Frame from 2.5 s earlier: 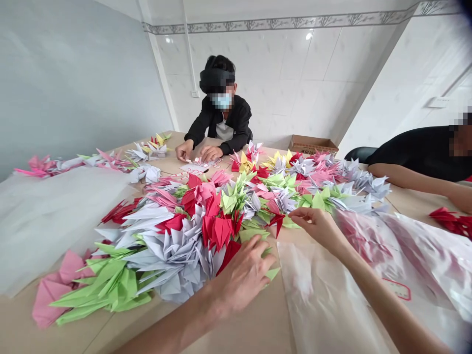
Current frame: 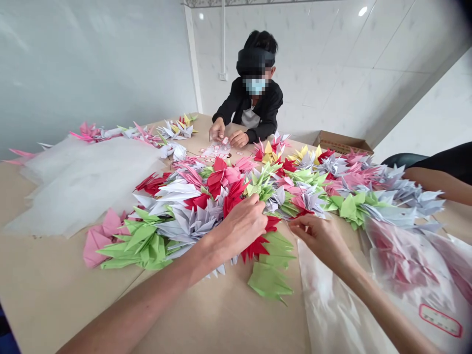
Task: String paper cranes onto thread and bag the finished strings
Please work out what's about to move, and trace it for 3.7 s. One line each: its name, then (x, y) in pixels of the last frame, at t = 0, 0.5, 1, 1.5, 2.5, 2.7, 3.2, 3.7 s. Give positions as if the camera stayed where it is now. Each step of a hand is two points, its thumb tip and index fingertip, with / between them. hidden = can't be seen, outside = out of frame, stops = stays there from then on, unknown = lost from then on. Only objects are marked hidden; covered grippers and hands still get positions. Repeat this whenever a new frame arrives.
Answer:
pale blue paper crane string: hidden hidden hidden (282, 214) (282, 214) (291, 230) (303, 230) (300, 248)
red paper crane string: (247, 221) (239, 216) stops
left hand: (266, 230)/(255, 229) (274, 226)/(268, 227) (264, 234)/(248, 229) unknown
right hand: (292, 227)/(290, 228) (258, 238)/(257, 242) (271, 210)/(272, 192) (292, 210)/(285, 197) (303, 228)/(304, 228) (287, 223)/(277, 212) (312, 238)/(306, 220) (323, 257)/(320, 233)

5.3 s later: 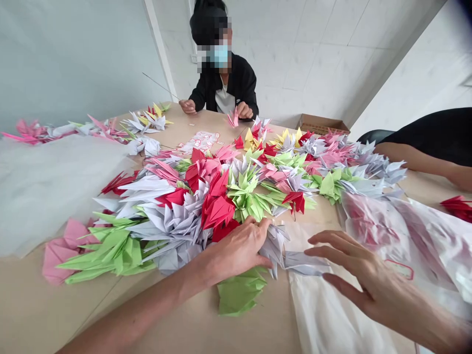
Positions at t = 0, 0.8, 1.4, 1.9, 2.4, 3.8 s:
left hand: (275, 271)/(275, 230) (265, 243)/(265, 236) (265, 251)/(273, 218) (265, 238)/(264, 238) (272, 228)/(264, 222) (268, 228)/(275, 224)
right hand: (325, 268)/(304, 250) (318, 241)/(308, 241) (282, 231)/(273, 231) (296, 225)/(283, 220) (294, 260)/(277, 231) (310, 242)/(300, 244)

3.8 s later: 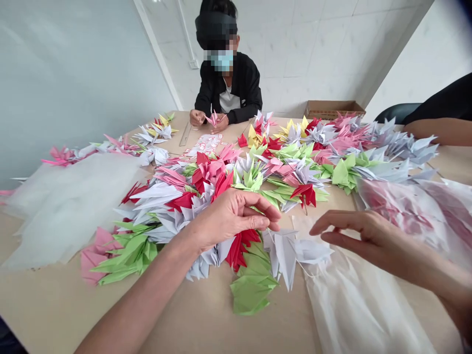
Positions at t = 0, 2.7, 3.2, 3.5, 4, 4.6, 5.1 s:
pale blue paper crane string: (291, 252) (321, 309) (254, 352) (162, 291) (90, 190) (107, 194) (107, 194)
left hand: (273, 225)/(280, 221) (263, 293)/(274, 275) outside (30, 301)/(74, 263) (42, 187)/(36, 181) (205, 280)/(211, 263) (166, 288)/(171, 284)

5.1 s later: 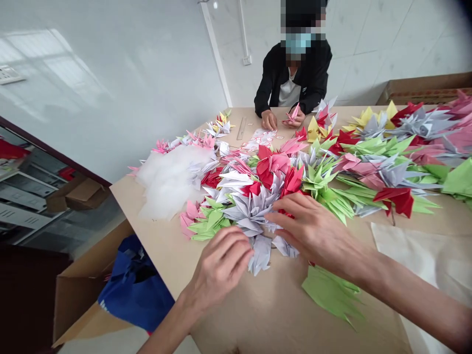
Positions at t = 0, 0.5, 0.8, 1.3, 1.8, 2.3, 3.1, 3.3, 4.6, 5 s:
pale blue paper crane string: hidden hidden hidden (277, 204) (277, 204) (277, 204) (276, 223) (276, 224) (335, 227) (385, 237)
red paper crane string: (294, 192) (294, 192) (294, 192) (294, 192) (304, 197) (322, 213) (317, 216) stops
left hand: (249, 251)/(255, 249) (241, 244)/(249, 247) (239, 235)/(244, 238) (239, 214)/(240, 205) (249, 219)/(248, 224) (272, 224)/(276, 231) (263, 246)/(260, 251) (263, 246)/(263, 252) (279, 211)/(288, 214) (384, 242)/(393, 218)
right hand: (277, 226)/(265, 220) (290, 213)/(270, 215) (285, 218)/(272, 217) (277, 262)/(263, 257) (294, 223)/(287, 213) (327, 215)/(312, 207) (299, 217)/(288, 218) (289, 218)/(292, 222) (435, 235)/(428, 237) (471, 237)/(468, 250)

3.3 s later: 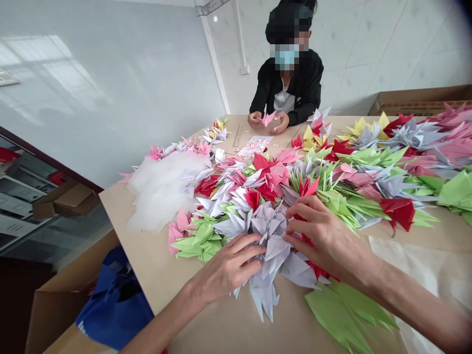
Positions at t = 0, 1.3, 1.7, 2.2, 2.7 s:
pale blue paper crane string: (271, 239) (333, 247) (387, 261) (407, 279) (381, 259)
left hand: (257, 264)/(257, 270) (273, 228)/(282, 232) (386, 269)/(395, 241) (418, 260)/(405, 259) (454, 233)/(427, 236)
right hand: (285, 233)/(288, 237) (442, 261)/(433, 260) outside outside (452, 258)/(417, 226)

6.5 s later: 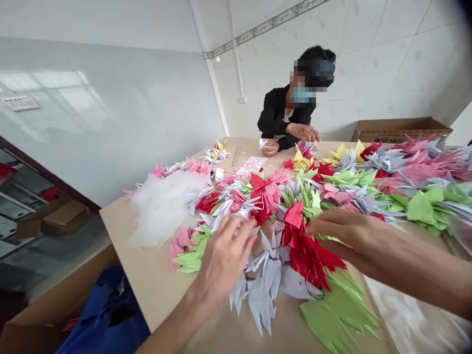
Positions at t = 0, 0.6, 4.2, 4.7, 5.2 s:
red paper crane string: (308, 251) (308, 251) (294, 232) (314, 240) (314, 240)
left hand: (255, 238)/(261, 226) (242, 223)/(243, 221) (301, 296)/(302, 284) (329, 313)/(330, 310) (321, 238)/(339, 236)

